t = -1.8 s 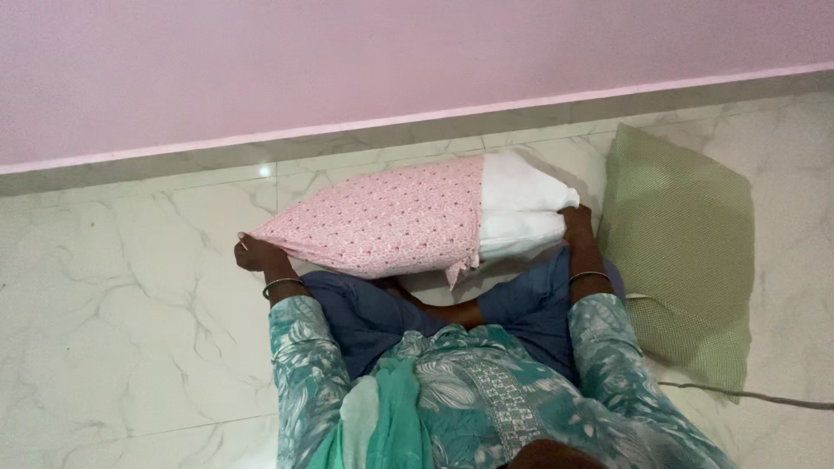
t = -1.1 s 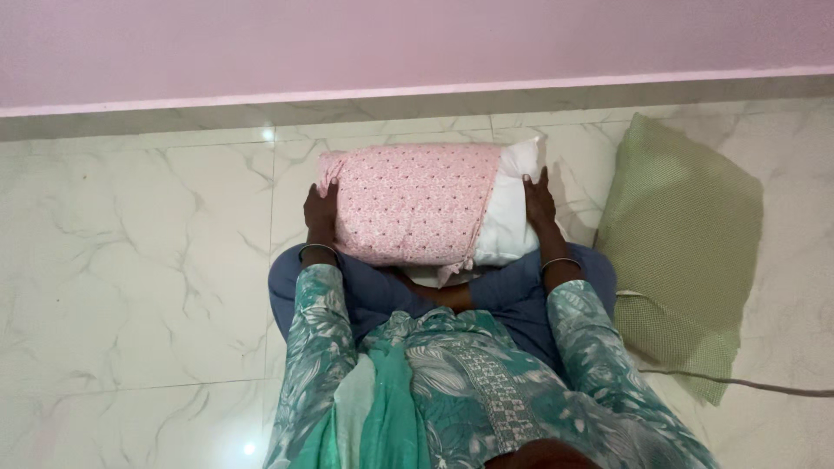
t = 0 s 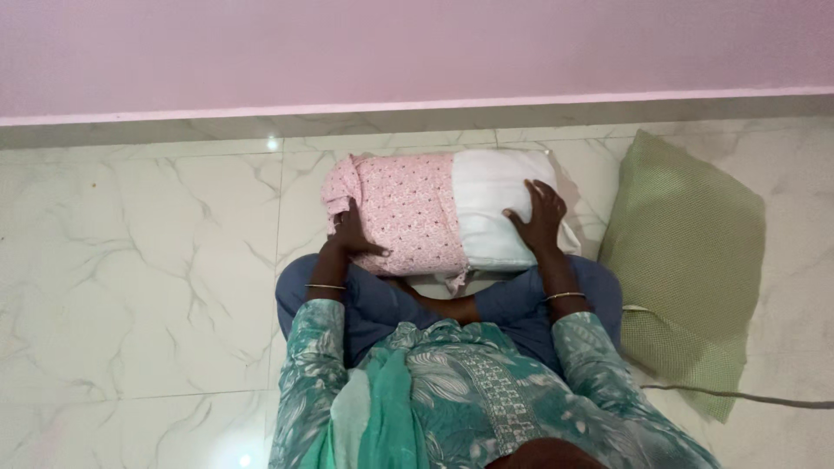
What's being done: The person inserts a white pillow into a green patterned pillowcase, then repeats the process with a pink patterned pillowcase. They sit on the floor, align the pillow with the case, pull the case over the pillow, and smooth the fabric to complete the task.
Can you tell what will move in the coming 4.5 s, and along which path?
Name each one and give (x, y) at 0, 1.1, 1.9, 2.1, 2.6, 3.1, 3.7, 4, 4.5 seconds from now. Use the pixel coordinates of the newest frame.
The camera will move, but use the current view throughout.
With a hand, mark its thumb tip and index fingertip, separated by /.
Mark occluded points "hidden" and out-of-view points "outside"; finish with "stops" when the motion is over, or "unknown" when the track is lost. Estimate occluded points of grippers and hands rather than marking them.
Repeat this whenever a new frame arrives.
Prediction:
white pillow: (453, 211) (459, 194) (465, 191) (467, 187) (475, 201) (471, 230) (444, 193) (442, 189) (448, 200)
pink patterned pillowcase: (397, 214) (392, 193) (405, 193) (400, 184) (344, 194) (219, 156) (431, 115) (421, 162) (472, 167)
left hand: (380, 247)/(355, 204) (329, 218)/(307, 189) (350, 220)/(344, 215) (333, 206)/(328, 204) (259, 185)/(254, 184) (249, 151)/(241, 146) (376, 167)/(351, 148) (394, 203)/(354, 187) (440, 226)/(415, 169)
right hand: (501, 215)/(525, 184) (493, 237)/(479, 198) (508, 225)/(490, 190) (512, 224)/(495, 190) (521, 231)/(501, 199) (521, 218)/(524, 198) (453, 241)/(468, 201) (449, 241)/(470, 208) (567, 157)/(563, 148)

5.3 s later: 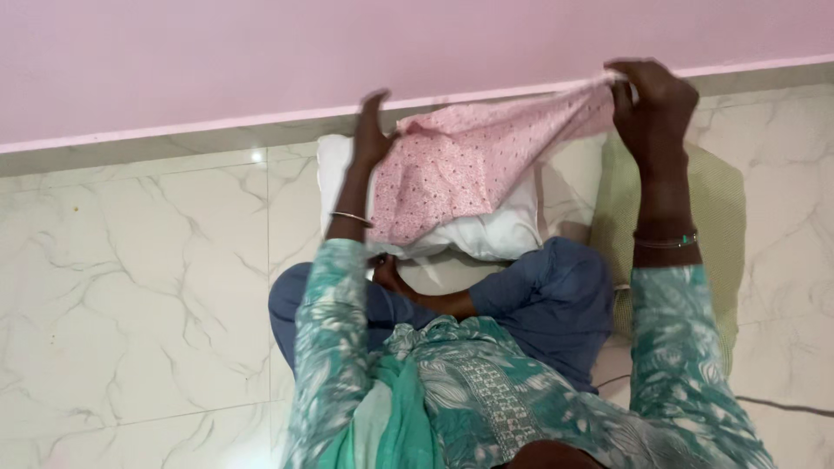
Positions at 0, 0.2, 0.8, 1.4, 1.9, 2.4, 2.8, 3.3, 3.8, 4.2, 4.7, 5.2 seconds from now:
pink patterned pillowcase: (463, 156) (502, 170) (537, 133) (594, 276) (612, 295) (483, 81) (434, 135) (429, 225) (443, 99) (447, 153) (437, 212) (439, 208)
left hand: (408, 132)/(389, 88) (425, 162)/(411, 125) (249, 31)/(239, 7) (497, 248)/(522, 241) (463, 246)/(466, 240) (173, 37)/(172, 30) (280, 233)/(280, 229) (248, 253)/(251, 250) (173, 82)/(178, 86) (246, 221)/(245, 218) (272, 237)/(272, 239) (318, 193)/(318, 217)
right hand: (619, 79)/(612, 71) (663, 134)/(655, 125) (782, 67)/(769, 58) (745, 293)/(729, 278) (770, 288)/(772, 269) (784, 59)/(771, 71) (593, 203)/(586, 196) (596, 243)/(594, 242) (714, 45)/(705, 41) (637, 180)/(629, 178) (599, 220)/(601, 224) (553, 170)/(554, 164)

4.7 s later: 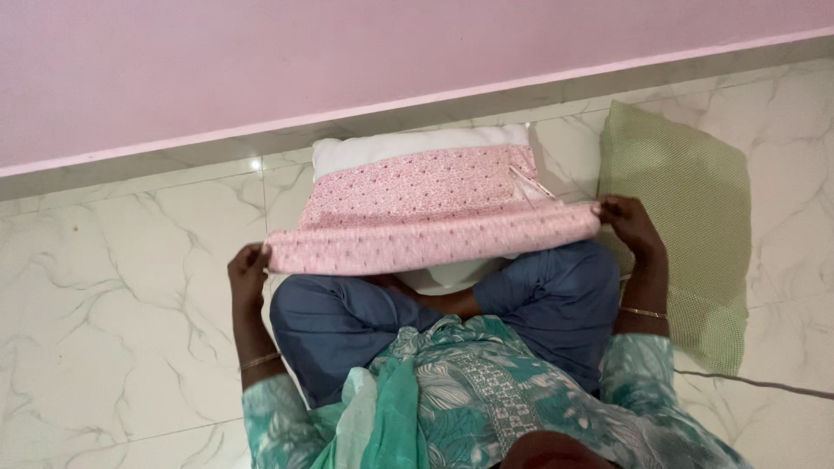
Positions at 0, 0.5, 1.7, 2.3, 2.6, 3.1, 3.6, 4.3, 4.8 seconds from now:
pink patterned pillowcase: (430, 212) (433, 208) (427, 189) (423, 185) (422, 186) (426, 187) (428, 184) (431, 180) (423, 196)
left hand: (267, 248)/(267, 250) (311, 201)/(313, 224) (302, 218)/(293, 201) (365, 199)/(336, 176) (360, 196)/(324, 173) (317, 209)/(307, 241) (337, 193)/(310, 176) (357, 221)/(356, 216) (331, 225)/(326, 225)
right hand: (594, 210)/(596, 214) (544, 162)/(546, 156) (550, 186)/(560, 172) (452, 180)/(461, 149) (546, 164)/(555, 172) (553, 175)/(544, 196) (523, 152)/(545, 133) (562, 235)/(548, 226) (567, 202)/(559, 199)

